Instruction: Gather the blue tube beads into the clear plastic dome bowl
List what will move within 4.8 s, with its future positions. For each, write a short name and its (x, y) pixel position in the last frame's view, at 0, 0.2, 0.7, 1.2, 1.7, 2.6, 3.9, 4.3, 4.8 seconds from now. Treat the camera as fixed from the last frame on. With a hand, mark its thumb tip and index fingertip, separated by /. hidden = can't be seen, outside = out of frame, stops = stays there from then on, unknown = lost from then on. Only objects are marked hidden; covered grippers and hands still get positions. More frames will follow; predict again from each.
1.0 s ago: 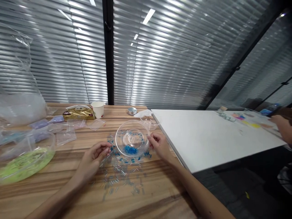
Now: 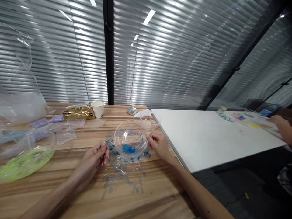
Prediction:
clear plastic dome bowl: (130, 139) (130, 139) (130, 140) (129, 141) (127, 139) stops
left hand: (109, 145)/(107, 150) (110, 145)/(107, 153) (112, 150)/(110, 156) (121, 160)/(121, 160) (120, 160)/(119, 159) (121, 162)/(121, 163) (120, 158)/(115, 168) (123, 196)/(126, 183) (122, 179)/(122, 184)
right hand: (147, 136)/(150, 145) (146, 136)/(150, 145) (145, 137)/(150, 147) (145, 138)/(149, 148) (144, 139)/(148, 148) (143, 140)/(147, 150) stops

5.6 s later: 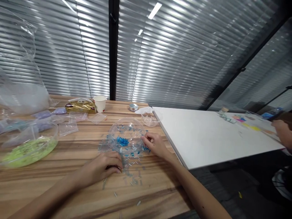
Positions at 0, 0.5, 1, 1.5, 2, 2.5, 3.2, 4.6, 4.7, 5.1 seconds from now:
right hand: (143, 137)/(147, 146) (143, 138)/(147, 146) (142, 138)/(148, 146) (140, 140)/(146, 148) (139, 140)/(145, 148) (138, 142)/(143, 149) stops

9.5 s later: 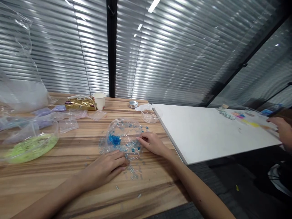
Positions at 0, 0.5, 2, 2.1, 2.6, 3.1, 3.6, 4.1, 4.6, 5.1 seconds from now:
clear plastic dome bowl: (124, 136) (125, 136) (122, 135) (123, 135) (126, 132) (127, 131) (142, 116) (140, 118) (139, 119) (137, 121)
left hand: (126, 167)/(127, 170) (126, 167)/(127, 170) (125, 165)/(124, 168) (124, 164)/(125, 166) (122, 164)/(129, 163) (116, 152)/(124, 147) (116, 146)/(119, 136) (124, 169)/(134, 153) (124, 161)/(130, 144) (123, 160)/(125, 140)
right hand: (138, 139)/(141, 145) (138, 138)/(142, 144) (138, 136)/(139, 141) (138, 136)/(140, 141) (141, 134)/(142, 139) (143, 132)/(144, 135) (155, 124)/(155, 126) (153, 125)/(154, 127) (153, 125)/(154, 127) (151, 126)/(151, 129)

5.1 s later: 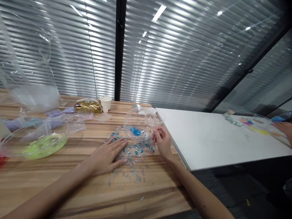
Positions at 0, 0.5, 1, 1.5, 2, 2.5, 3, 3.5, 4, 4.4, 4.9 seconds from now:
clear plastic dome bowl: (141, 124) (139, 126) (140, 125) (140, 126) (141, 126) (141, 127) (143, 126) (147, 123) (144, 125) (144, 124) (148, 120)
left hand: (127, 161)/(128, 142) (125, 164)/(128, 143) (124, 164)/(127, 144) (121, 164)/(127, 144) (125, 176)/(134, 153) (125, 176)/(134, 153) (126, 184)/(139, 164) (126, 192)/(140, 174) (117, 148)/(120, 147) (121, 156)/(124, 153) (115, 153)/(123, 146)
right hand: (154, 129)/(155, 132) (153, 130)/(154, 133) (153, 130)/(154, 133) (154, 130)/(155, 133) (155, 131)/(156, 134) (154, 132)/(154, 135) (156, 131)/(156, 134) (161, 128)/(161, 130) (160, 130)/(159, 132) (161, 130)/(161, 132) (163, 127)/(163, 130)

